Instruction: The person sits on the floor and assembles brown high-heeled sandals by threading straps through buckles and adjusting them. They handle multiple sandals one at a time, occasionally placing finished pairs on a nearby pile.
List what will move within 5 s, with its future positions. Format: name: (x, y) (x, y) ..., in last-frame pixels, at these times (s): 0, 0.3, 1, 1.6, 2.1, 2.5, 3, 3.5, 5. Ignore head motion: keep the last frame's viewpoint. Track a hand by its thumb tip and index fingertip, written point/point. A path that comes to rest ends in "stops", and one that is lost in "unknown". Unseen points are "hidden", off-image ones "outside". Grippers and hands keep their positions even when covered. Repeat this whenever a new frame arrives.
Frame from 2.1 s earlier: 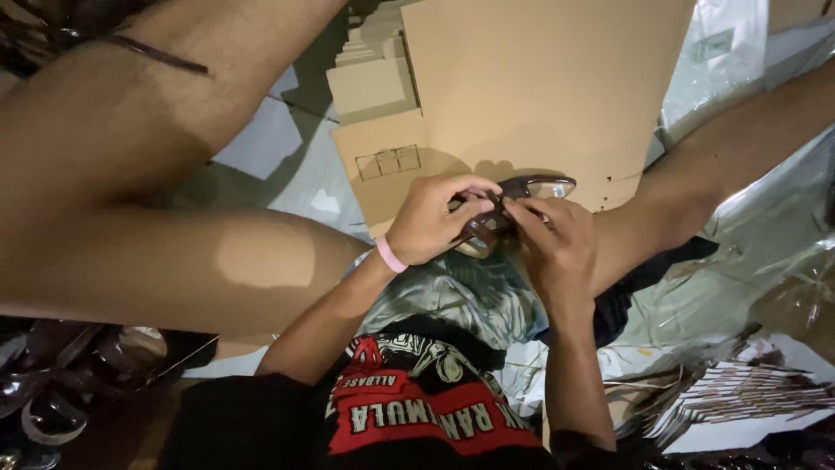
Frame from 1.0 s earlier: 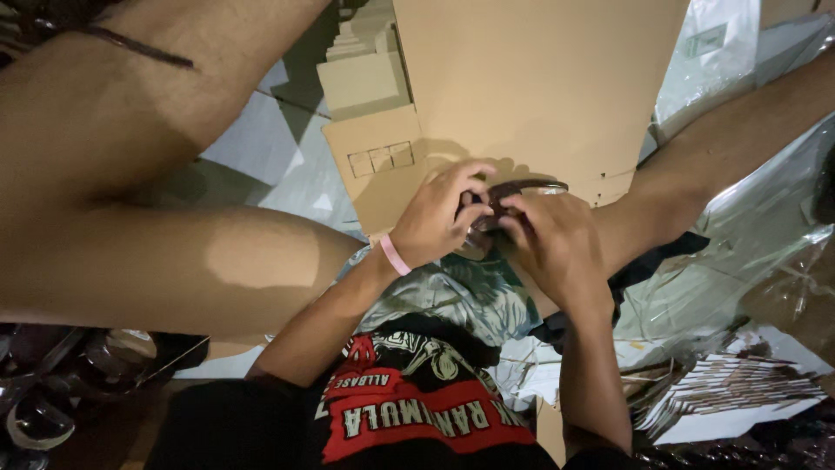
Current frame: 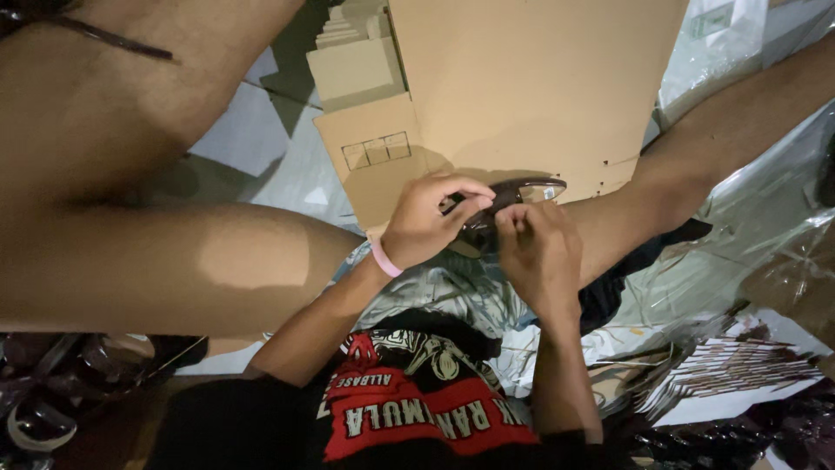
brown high-heeled sandal: (488, 214) (483, 215) (482, 217) (478, 221) (480, 223) (479, 222) (481, 206) (476, 199) (483, 201)
left hand: (489, 205)/(491, 193) (481, 200)/(483, 182) (477, 184)/(455, 184) (476, 234)/(471, 214) (486, 231)/(484, 223) (482, 230)/(474, 222) (489, 220)/(482, 209) (473, 188)/(474, 179) (479, 207)/(486, 185)
right hand: (501, 217)/(508, 219) (494, 221)/(499, 219) (501, 237)/(501, 237) (492, 237)/(497, 236) (486, 242)/(486, 237) (482, 233)/(491, 226) (490, 218)/(495, 216) (483, 212)/(484, 210) (485, 222)/(487, 217)

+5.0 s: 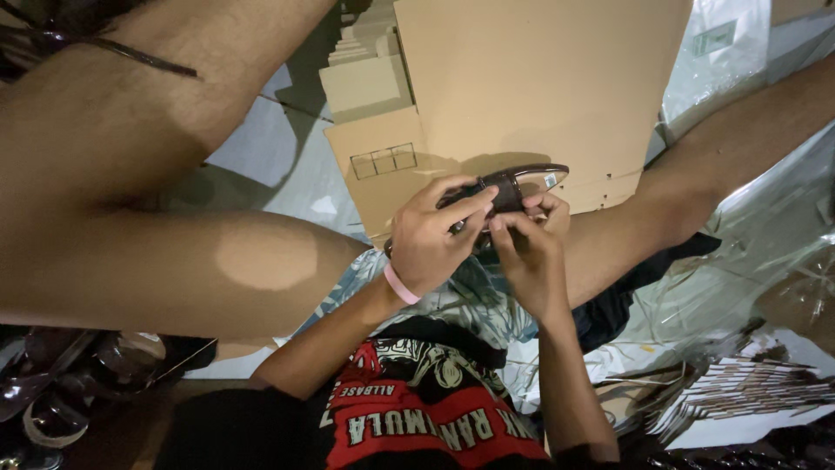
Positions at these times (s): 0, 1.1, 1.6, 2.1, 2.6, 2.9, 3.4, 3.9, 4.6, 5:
left hand: (484, 211)/(490, 189) (484, 207)/(485, 183) (484, 206)/(484, 183) (485, 206)/(486, 182) (493, 204)/(494, 182) (494, 205)/(495, 183) (489, 200)/(498, 183) (467, 186)/(471, 172) (444, 193)/(450, 180) (463, 202)/(466, 180)
right hand: (490, 226)/(493, 221) (627, 223)/(640, 197) (628, 216)/(601, 182) (607, 231)/(589, 215) (539, 217)/(541, 204) (535, 218)/(542, 201) (523, 212)/(531, 190) (552, 224)/(548, 204) (528, 214)/(523, 214) (510, 222)/(519, 208)

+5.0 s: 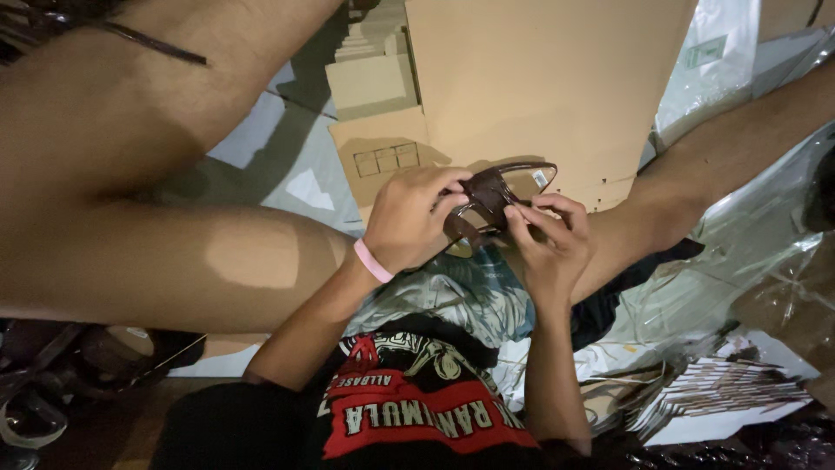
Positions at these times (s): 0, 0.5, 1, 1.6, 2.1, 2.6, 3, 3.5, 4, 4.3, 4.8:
left hand: (462, 198)/(466, 177) (462, 199)/(462, 184) (436, 222)/(442, 195) (447, 201)/(455, 177) (444, 229)/(452, 197) (450, 200)/(449, 192) (453, 202)/(448, 195) (451, 206)/(446, 198) (440, 222)/(451, 206) (433, 230)/(430, 217) (423, 220)/(421, 214)
right hand: (505, 218)/(515, 205) (481, 215)/(488, 209) (515, 214)/(518, 209) (511, 222)/(508, 221) (516, 198)/(525, 205) (508, 219)/(517, 210) (506, 213)/(514, 204) (509, 208)/(515, 199) (508, 203)/(517, 196) (508, 206)/(517, 183) (502, 204)/(505, 180)

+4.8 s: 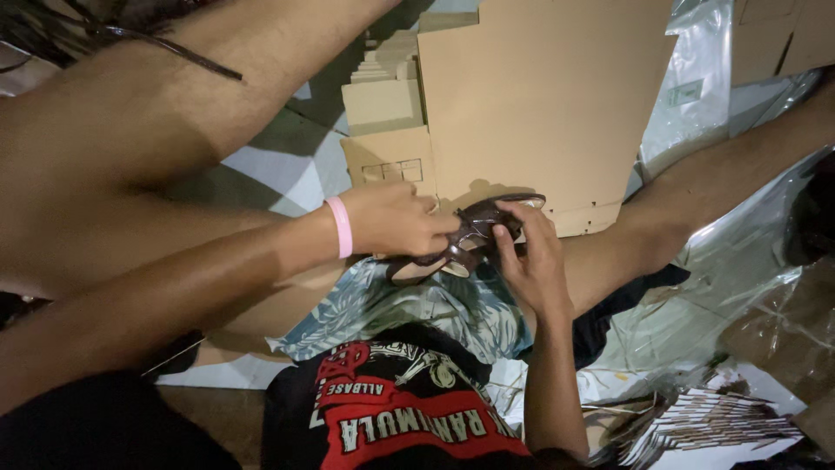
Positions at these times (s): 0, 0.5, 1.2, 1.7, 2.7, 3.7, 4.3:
left hand: (425, 239)/(423, 233) (437, 238)/(432, 241) (451, 234)/(445, 239) (440, 247)/(453, 229) (458, 229)/(456, 233) (454, 230)/(453, 234) (461, 226)/(452, 223)
right hand: (499, 227)/(502, 205) (496, 228)/(498, 208) (495, 228)/(491, 210) (491, 232)/(488, 213) (506, 261)/(487, 230) (490, 238)/(479, 219) (487, 234)/(493, 220)

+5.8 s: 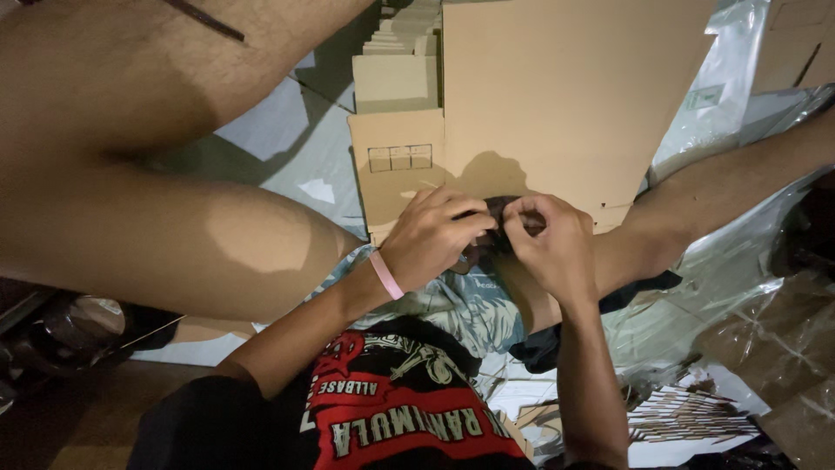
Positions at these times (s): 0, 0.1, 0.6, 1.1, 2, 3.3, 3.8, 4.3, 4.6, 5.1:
brown high-heeled sandal: (487, 231) (487, 232) (477, 231) (478, 230) (482, 229) (489, 214) (493, 212) (485, 215) stops
left hand: (468, 234)/(489, 223) (475, 237)/(491, 217) (464, 225)/(462, 216) (461, 227)/(455, 218) (459, 239)/(468, 224) (471, 214)/(471, 205) (476, 209)/(475, 194) (478, 195)/(476, 188) (475, 201)/(470, 193) (474, 199)/(472, 200)
right hand: (507, 210)/(511, 206) (510, 210)/(513, 204) (508, 234)/(516, 228) (502, 231)/(510, 224) (524, 233)/(503, 208) (511, 213)/(545, 191) (512, 214)/(546, 198) (488, 222)/(500, 219) (489, 219)/(497, 216) (495, 229)/(504, 228)

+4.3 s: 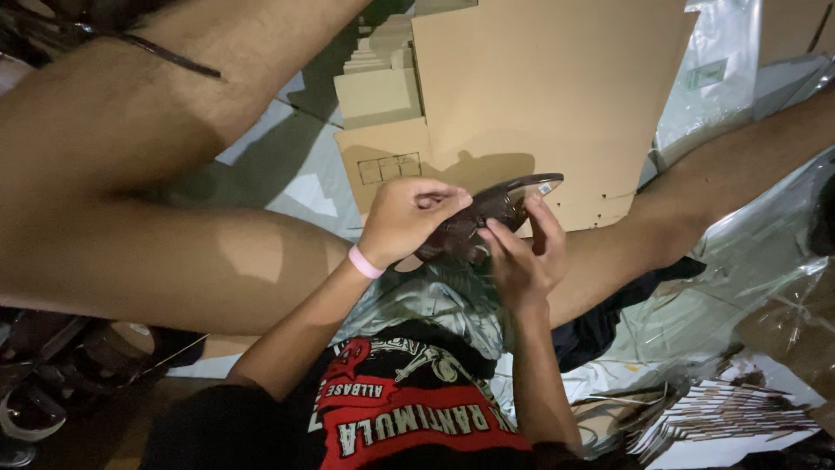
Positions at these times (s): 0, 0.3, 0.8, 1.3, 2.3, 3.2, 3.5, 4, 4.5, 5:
left hand: (467, 200)/(466, 193) (467, 206)/(463, 198) (466, 203)/(465, 205) (464, 202)/(461, 200) (462, 204)/(454, 206) (466, 216)/(464, 209) (453, 227)/(452, 218) (455, 230)/(450, 215) (467, 221)/(462, 213) (472, 214)/(462, 218)
right hand: (484, 225)/(493, 221) (485, 222)/(490, 219) (489, 232)/(498, 230) (487, 230)/(498, 223) (482, 233)/(494, 229) (478, 243)/(494, 231) (497, 238)/(507, 229) (505, 228)/(511, 216) (477, 238)/(486, 231) (485, 246)/(492, 241)

